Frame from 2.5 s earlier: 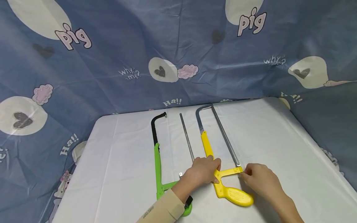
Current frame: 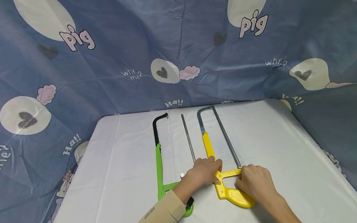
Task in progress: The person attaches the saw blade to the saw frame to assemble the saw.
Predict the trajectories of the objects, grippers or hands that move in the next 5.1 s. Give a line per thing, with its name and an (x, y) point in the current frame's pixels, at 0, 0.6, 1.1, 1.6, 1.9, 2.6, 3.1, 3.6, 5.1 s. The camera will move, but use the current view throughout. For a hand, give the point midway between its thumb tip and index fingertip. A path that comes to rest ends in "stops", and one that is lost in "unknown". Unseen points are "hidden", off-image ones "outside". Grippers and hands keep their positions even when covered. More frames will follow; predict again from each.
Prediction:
right hand: (242, 180) (242, 181) (242, 180) (241, 179) (241, 178) (241, 176) (242, 174) (242, 174) (241, 172)

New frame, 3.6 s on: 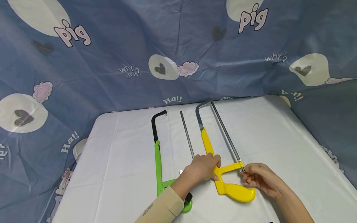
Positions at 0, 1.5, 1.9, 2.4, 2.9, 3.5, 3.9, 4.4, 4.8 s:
left hand: (214, 174) (215, 175) (215, 175) (212, 171) (195, 161) (164, 154) (157, 159) (156, 157) (155, 151)
right hand: (241, 171) (240, 168) (240, 166) (237, 161) (224, 160) (205, 161) (195, 160) (193, 163) (192, 162)

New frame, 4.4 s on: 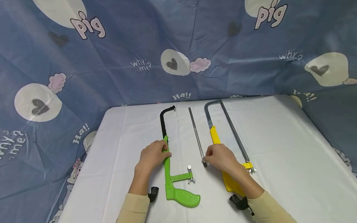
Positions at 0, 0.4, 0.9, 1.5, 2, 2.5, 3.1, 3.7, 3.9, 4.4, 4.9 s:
thin metal saw blade: (197, 136) (197, 135) (197, 135) (196, 135) (196, 135) (196, 135) (196, 135) (194, 136) (194, 136) (189, 138) (189, 138)
left hand: (165, 152) (165, 146) stops

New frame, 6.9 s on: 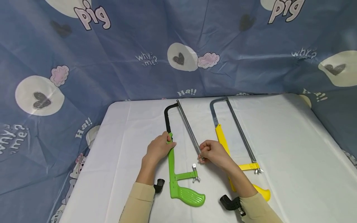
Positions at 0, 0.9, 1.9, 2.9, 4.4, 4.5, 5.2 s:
left hand: (169, 142) (169, 142) (169, 142) (169, 142) (171, 156) stops
right hand: (196, 152) (195, 155) (189, 157) (190, 159) (195, 183) (195, 184) (196, 181)

